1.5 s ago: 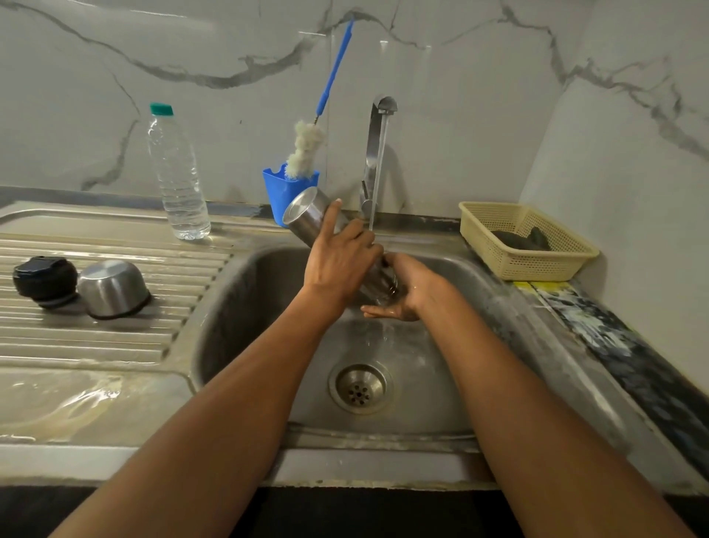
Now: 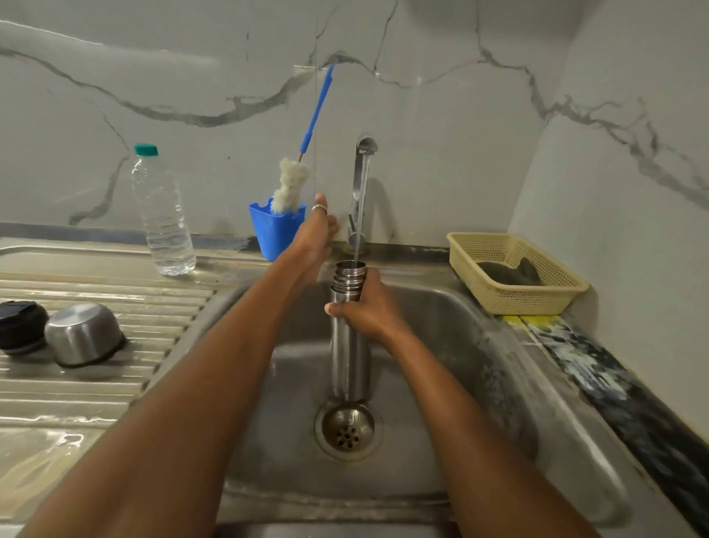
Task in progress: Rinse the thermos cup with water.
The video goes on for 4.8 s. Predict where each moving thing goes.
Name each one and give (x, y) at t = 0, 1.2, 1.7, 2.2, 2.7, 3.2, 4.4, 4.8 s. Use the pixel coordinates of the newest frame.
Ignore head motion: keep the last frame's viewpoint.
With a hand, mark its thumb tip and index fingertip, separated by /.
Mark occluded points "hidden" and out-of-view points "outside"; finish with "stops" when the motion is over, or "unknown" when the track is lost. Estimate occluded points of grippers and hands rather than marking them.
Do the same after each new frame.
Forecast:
steel thermos flask: (350, 333) (325, 290) (345, 263) (345, 277) (343, 272) (345, 266) (324, 261) (214, 187)
left hand: (325, 198)/(339, 222) (260, 226)/(310, 251) (370, 315)/(352, 273) (365, 299)/(337, 270) (363, 292)/(325, 263) (360, 286)/(330, 258) (341, 277)/(305, 247) (236, 201)/(208, 177)
right hand: (327, 307)/(349, 280) (351, 282)/(345, 299) (367, 284)/(350, 299) (346, 331)/(331, 307) (323, 328)/(328, 290) (319, 310)/(325, 295) (309, 307)/(315, 301) (172, 227)/(221, 199)

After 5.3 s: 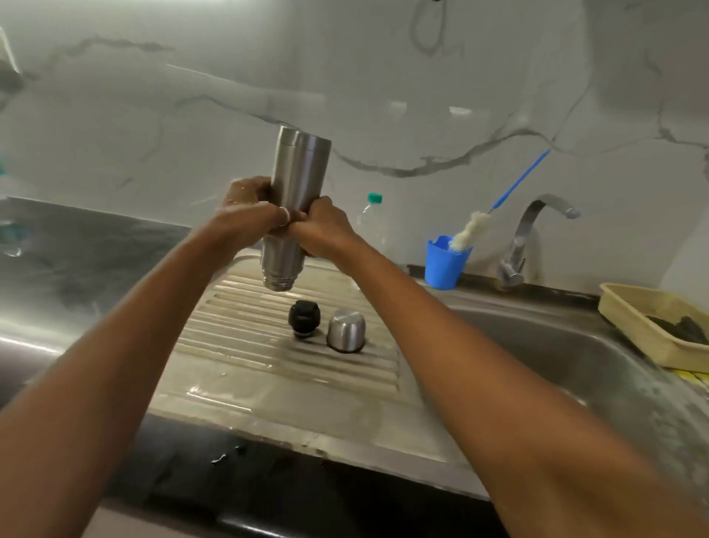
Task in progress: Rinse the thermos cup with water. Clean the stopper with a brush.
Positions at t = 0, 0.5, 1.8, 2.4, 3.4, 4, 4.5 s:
steel thermos flask: (294, 205) (258, 236) (257, 248) stops
black thermos stopper: (304, 317) (304, 317) (302, 318) (348, 241) (468, 324) (465, 321) (460, 316)
left hand: (300, 217)/(295, 202) (259, 255)/(256, 231) (284, 315)/(278, 279) (365, 264)/(344, 227) (489, 325)/(470, 331) (481, 315)/(469, 325) (478, 309)/(468, 317)
right hand: (268, 230)/(297, 212) (238, 264)/(262, 247) (291, 323)/(305, 297) (345, 255)/(368, 211) (479, 240)/(487, 237) (471, 241)/(471, 240) (490, 213)/(479, 213)

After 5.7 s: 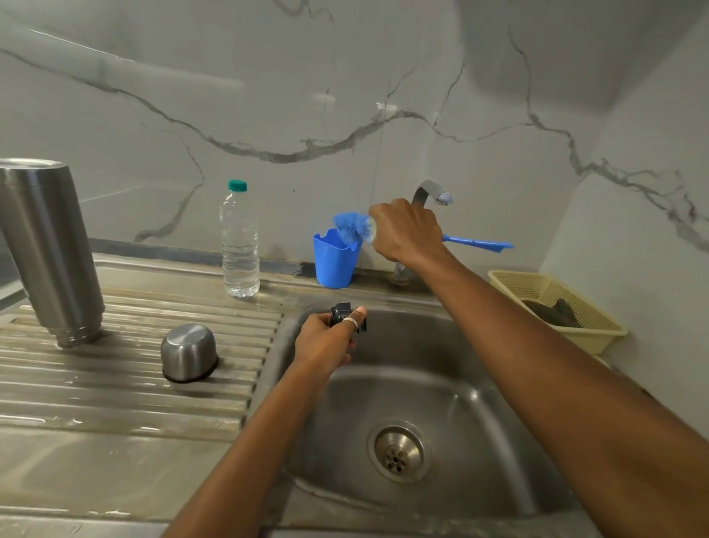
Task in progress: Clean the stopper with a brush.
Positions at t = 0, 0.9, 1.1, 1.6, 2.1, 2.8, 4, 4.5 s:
blue and white bottle brush: (393, 233) (421, 311) (415, 328) (410, 335) (410, 333) (408, 331) (404, 344) (412, 335)
left hand: (359, 305)/(353, 316) (355, 323)/(343, 307) (360, 315)/(345, 301) (361, 312)/(346, 294) (367, 315)/(356, 301) (360, 290)/(360, 305) (339, 290)/(337, 305) (365, 306)/(361, 299)
right hand: (385, 226)/(384, 225) (426, 312)/(425, 288) (416, 329)/(415, 303) (408, 332)/(405, 315) (410, 328)/(409, 311) (406, 323)/(405, 297) (407, 336)/(405, 335) (413, 325)/(409, 315)

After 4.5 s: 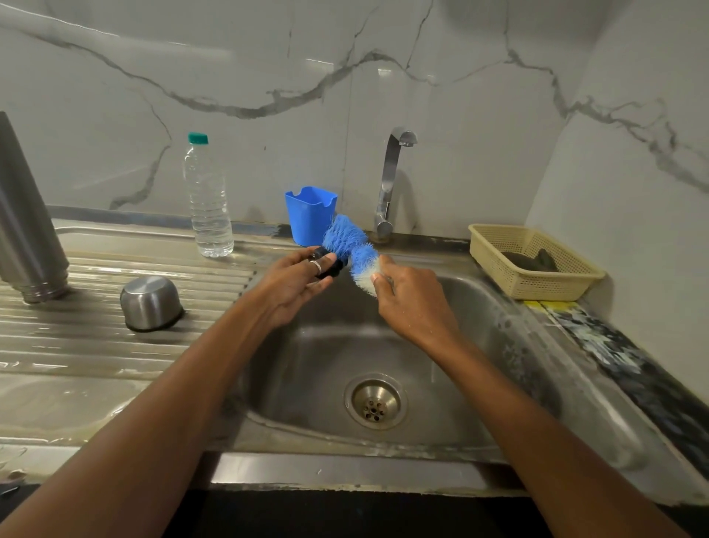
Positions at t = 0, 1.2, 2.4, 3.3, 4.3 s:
left hand: (332, 256)/(330, 252) (322, 252)/(325, 266) (322, 249)/(328, 254) (330, 251)/(333, 267) (325, 246)/(332, 265)
right hand: (377, 270)/(375, 263) (374, 277)/(376, 283) (375, 273)/(373, 252) (378, 275)/(378, 266) (381, 278)/(386, 286)

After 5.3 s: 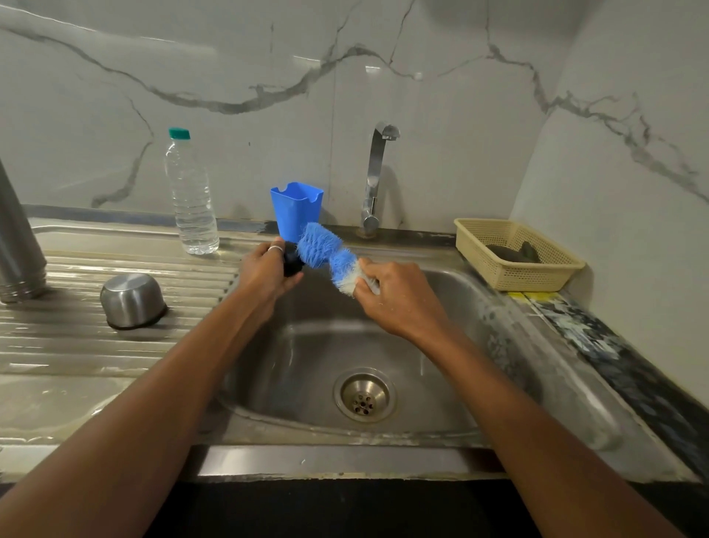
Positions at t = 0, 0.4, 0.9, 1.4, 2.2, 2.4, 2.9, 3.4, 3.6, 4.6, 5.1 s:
black thermos stopper: (291, 258) (303, 265) (304, 258) (319, 260) (316, 262) (313, 264) (309, 267) (296, 244) (324, 256) (312, 240) (317, 248)
blue and white bottle brush: (354, 280) (355, 276) (354, 272) (357, 270) (356, 272) (357, 276) (356, 276) (364, 274) (363, 266) (374, 262) (365, 268)
left hand: (281, 240)/(290, 243) (294, 247)/(305, 246) (301, 234)/(310, 244) (307, 236)/(323, 250) (302, 236)/(319, 254) (300, 239)/(319, 258) (296, 242)/(311, 251) (298, 236)/(302, 237) (318, 238)/(327, 247) (318, 241)/(311, 231) (322, 255)/(319, 236)
right hand: (360, 274)/(361, 276) (361, 272)/(361, 270) (362, 269)/(364, 259) (367, 266)/(369, 256) (366, 267)/(371, 259) (366, 270)/(368, 265) (365, 270)/(368, 261) (372, 268)/(375, 260) (372, 262)/(371, 263) (383, 260)/(378, 259) (375, 268)/(376, 279)

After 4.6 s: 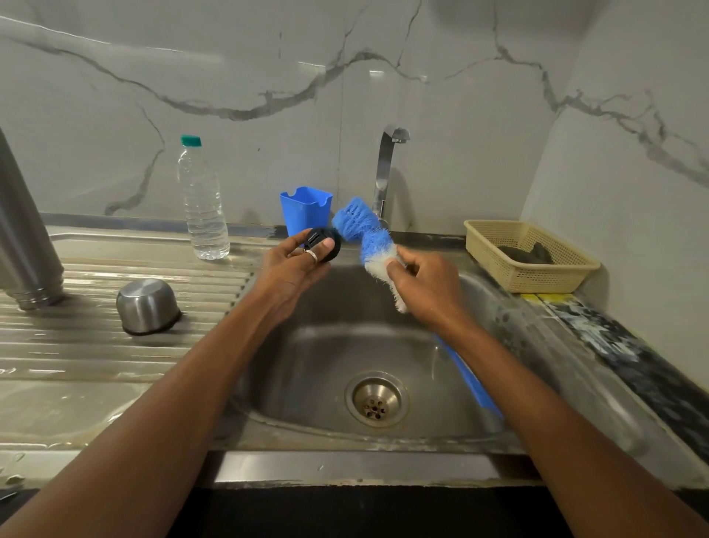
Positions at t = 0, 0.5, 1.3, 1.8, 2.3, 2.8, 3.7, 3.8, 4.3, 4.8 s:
black thermos stopper: (322, 244) (328, 251) (328, 262) (335, 259) (327, 266) (318, 250) (322, 256) (326, 250) (328, 253) (326, 258)
blue and white bottle brush: (385, 265) (377, 271) (365, 274) (370, 270) (363, 276) (378, 292) (360, 273) (372, 266) (374, 269) (360, 270)
left hand: (328, 244)/(322, 234) (333, 258)/(330, 239) (315, 260)/(318, 255) (324, 260)/(324, 257) (317, 264)/(321, 259) (308, 255)/(312, 250) (312, 243)/(319, 248) (314, 245)/(322, 249) stops
right hand: (395, 263)/(389, 261) (387, 271)/(388, 281) (375, 269)/(375, 258) (379, 266)/(378, 254) (372, 273)/(369, 258) (387, 291)/(393, 306) (368, 270)/(369, 245) (378, 264)/(381, 250) (379, 264)/(382, 250) (367, 267)/(368, 250)

